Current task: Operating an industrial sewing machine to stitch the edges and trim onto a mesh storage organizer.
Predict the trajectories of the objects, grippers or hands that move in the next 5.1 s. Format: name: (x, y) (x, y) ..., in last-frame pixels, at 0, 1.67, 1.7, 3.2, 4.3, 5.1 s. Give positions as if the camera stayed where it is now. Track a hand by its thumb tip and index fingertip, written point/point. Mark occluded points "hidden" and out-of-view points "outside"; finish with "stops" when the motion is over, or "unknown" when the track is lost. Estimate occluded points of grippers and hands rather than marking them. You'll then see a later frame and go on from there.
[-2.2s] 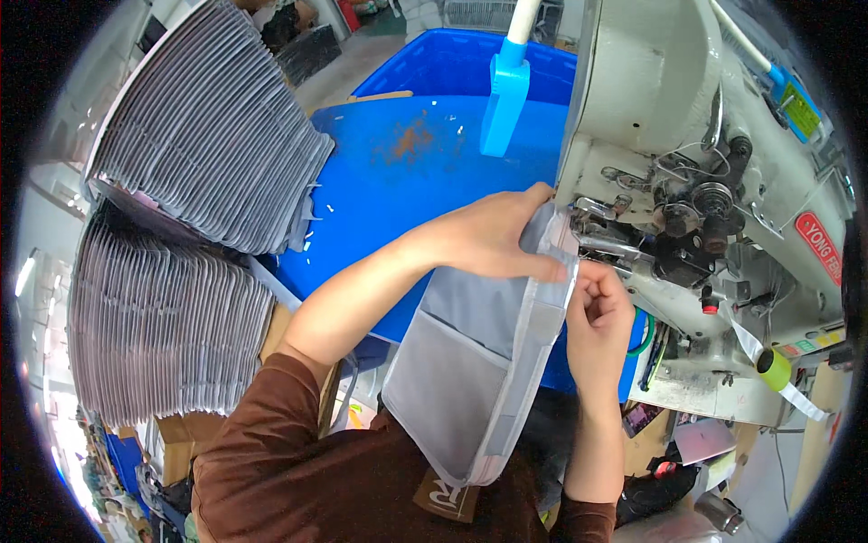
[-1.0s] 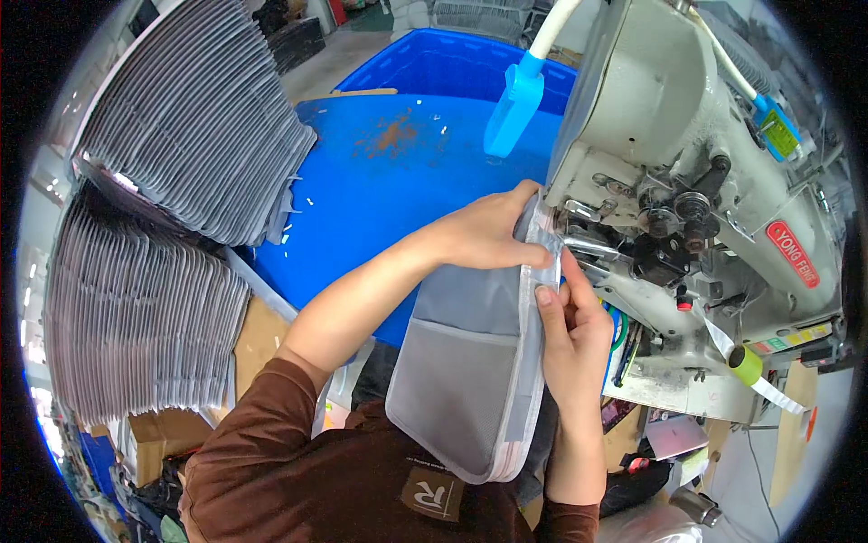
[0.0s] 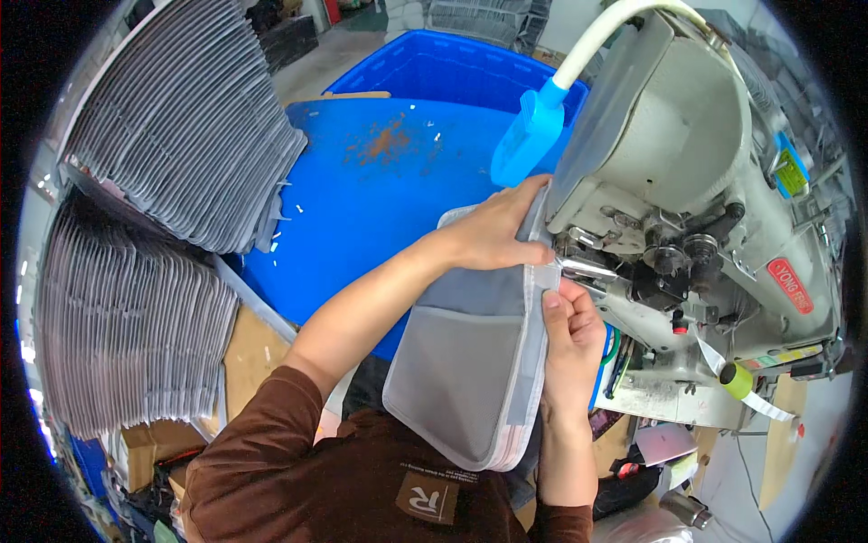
gray mesh organizer with zipper sides: (475, 333) (481, 307) (482, 305) (503, 275) (496, 175) (477, 104)
left hand: (548, 262)/(549, 178) (531, 305)/(556, 266) (532, 306)/(552, 257) (500, 285)/(503, 222) (526, 187)/(518, 162) (490, 270)/(487, 235)
right hand: (548, 294)/(547, 283) (554, 310)/(535, 329) (556, 308)/(536, 326) (489, 339)/(502, 341) (504, 343)/(514, 349) (553, 349)/(561, 350)

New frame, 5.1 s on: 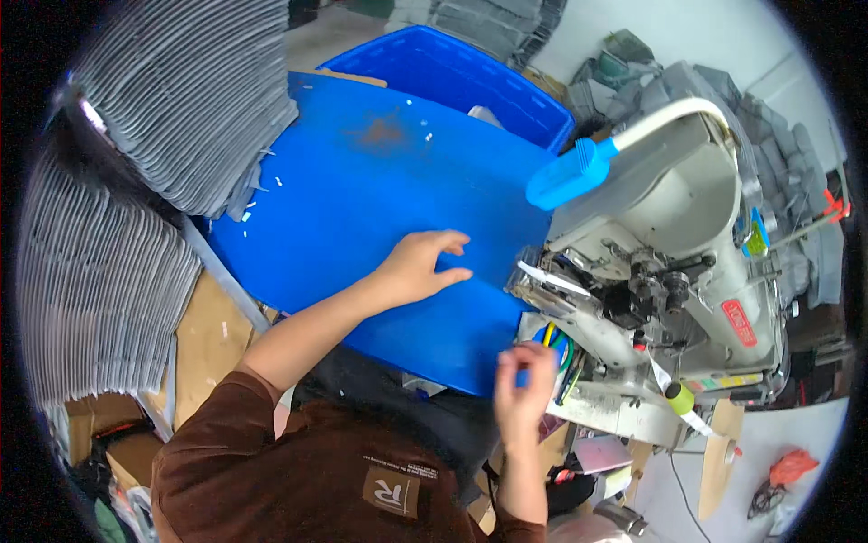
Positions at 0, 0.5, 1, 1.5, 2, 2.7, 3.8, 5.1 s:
pink and gray zipper loop: hidden hidden hidden outside outside (669, 522) (452, 309) (572, 419)
left hand: (463, 275)/(466, 241) (519, 272)/(516, 265) (440, 303)/(446, 258) (434, 290)/(446, 251) (435, 285)/(443, 247) (534, 485)/(588, 437) (402, 238)/(415, 201) (417, 343)/(431, 347)
right hand: (514, 356)/(522, 358) (648, 364)/(658, 359) outside outside outside unknown

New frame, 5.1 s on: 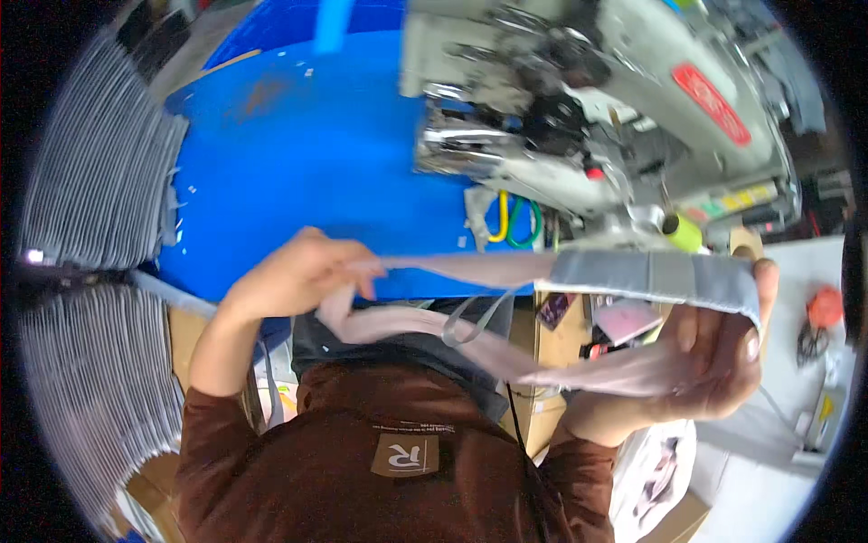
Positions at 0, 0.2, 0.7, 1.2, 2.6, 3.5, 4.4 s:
pink and gray zipper loop: (542, 292) (467, 258) (371, 218) (330, 201) (303, 229) (379, 247) (382, 201)
gray mesh pocket panel: hidden hidden hidden hidden hidden (290, 301) (323, 305)
left hand: (356, 269)/(374, 267) (242, 193)/(250, 173) (289, 140)/(290, 112) (448, 151)/(437, 144) unknown
right hand: (754, 345)/(757, 251) (650, 302)/(651, 242) (545, 235)/(562, 221) (620, 188)/(627, 185) (383, 206)/(396, 207) (399, 183)/(401, 162) (400, 234)/(388, 202)

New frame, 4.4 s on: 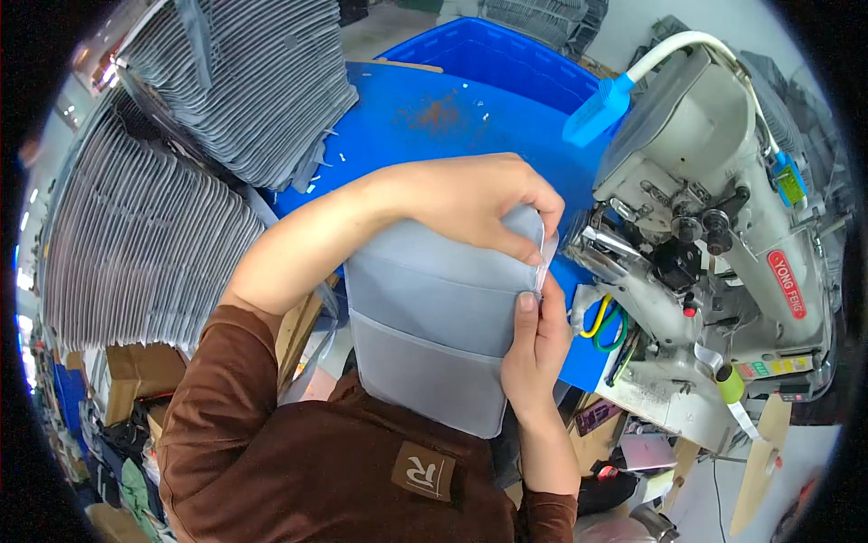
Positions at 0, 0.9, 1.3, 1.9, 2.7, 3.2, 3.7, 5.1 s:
pink and gray zipper loop: (547, 265) (540, 248) (538, 281) (553, 275) hidden hidden hidden (581, 291)
gray mesh pocket panel: (437, 319) (434, 313) (445, 287) (463, 290) (472, 294) (471, 260) (498, 244) (487, 242)
left hand: (529, 254)/(532, 243) (535, 260)/(540, 245) (533, 253)/(532, 244) (540, 228)/(540, 216) (563, 212)/(564, 203) (595, 186)/(604, 168) (492, 371)/(538, 343) (504, 366)/(538, 348)
right hand: (527, 294)/(526, 265) (524, 289)/(521, 270) (516, 307)/(516, 299) (528, 302)/(524, 307) (573, 277)/(552, 289) (583, 248)/(560, 260) (571, 274)/(565, 273) (559, 292)/(570, 272)

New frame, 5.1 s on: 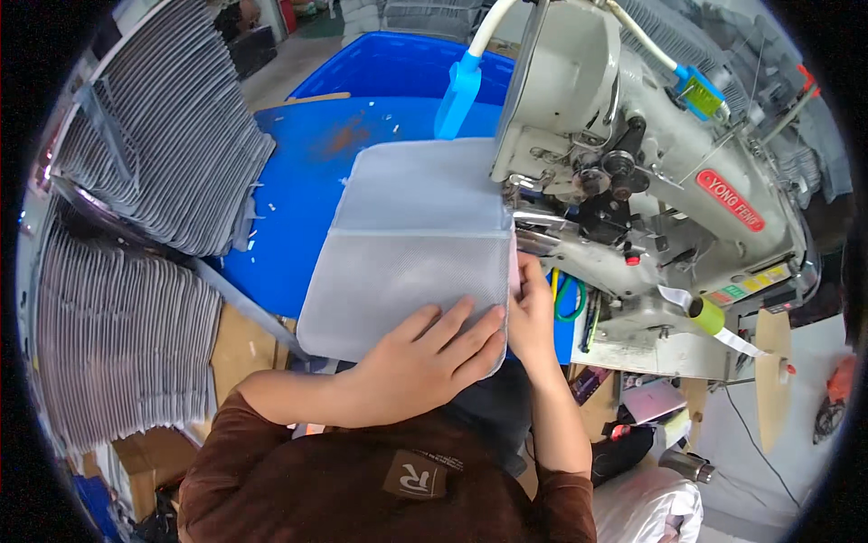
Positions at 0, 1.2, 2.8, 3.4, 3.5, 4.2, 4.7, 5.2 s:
pink and gray zipper loop: (514, 271) (453, 333) (465, 268) (460, 293) (461, 294) (480, 305) (483, 328) (405, 184)
gray mesh pocket panel: (414, 251) (411, 224) (455, 190) (446, 189) (447, 189) (429, 191) (396, 202) (410, 263)
left hand: (463, 364)/(489, 338) (445, 300)/(481, 270) (450, 230)/(479, 211) (417, 219)/(467, 201) (420, 219)/(470, 202) (423, 232)/(482, 215) (467, 261)/(489, 226) (520, 283)/(524, 251)
right hand: (500, 277)/(506, 255) (483, 257)/(480, 238) (484, 297)/(477, 256) (468, 322)/(462, 305) (471, 330)/(468, 311) (496, 258)/(496, 255) (500, 243)/(500, 242) (501, 260)/(513, 243)

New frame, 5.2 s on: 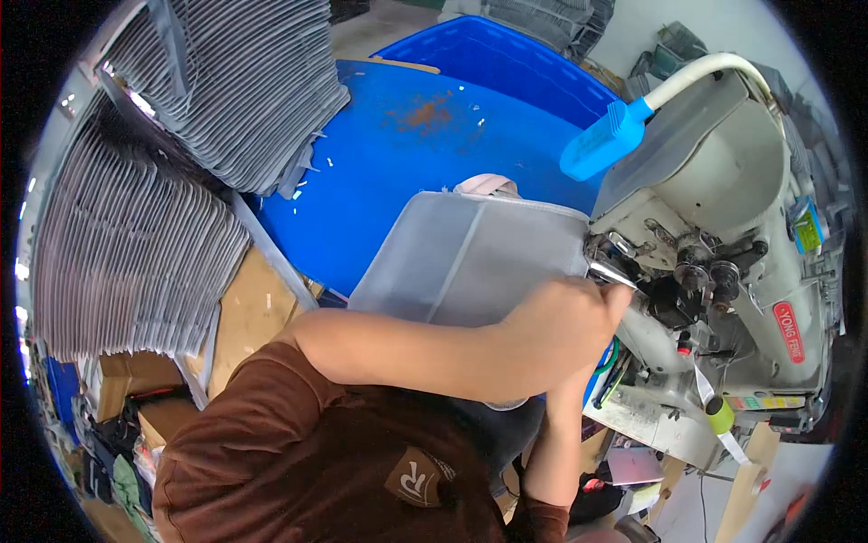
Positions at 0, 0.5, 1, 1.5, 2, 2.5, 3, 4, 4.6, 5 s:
pink and gray zipper loop: (486, 187) (482, 177) (537, 327) (539, 323) (540, 321) (540, 344) hidden hidden (561, 309) (544, 325)
gray mesh pocket panel: (468, 271) (457, 268) (477, 219) (494, 206) (491, 201) (448, 241) (487, 311) (463, 253) (496, 240) (497, 227)
left hand: (570, 327)/(586, 298) (495, 383)/(534, 356) (517, 305)/(556, 291) (498, 269)/(548, 265) (497, 252)/(555, 259) (534, 307)/(568, 274) (578, 329)/(586, 307) (486, 393)/(521, 356) (514, 335)/(554, 311) (521, 313)/(566, 292)
right hand: (559, 298)/(574, 284) (562, 312)/(567, 283) (559, 313)/(559, 290) (562, 299)/(565, 285) (567, 296)/(567, 288) (571, 292)/(569, 283) (566, 305)/(574, 294) (554, 316)/(561, 284) (552, 311)/(563, 282) (551, 321)/(562, 286)

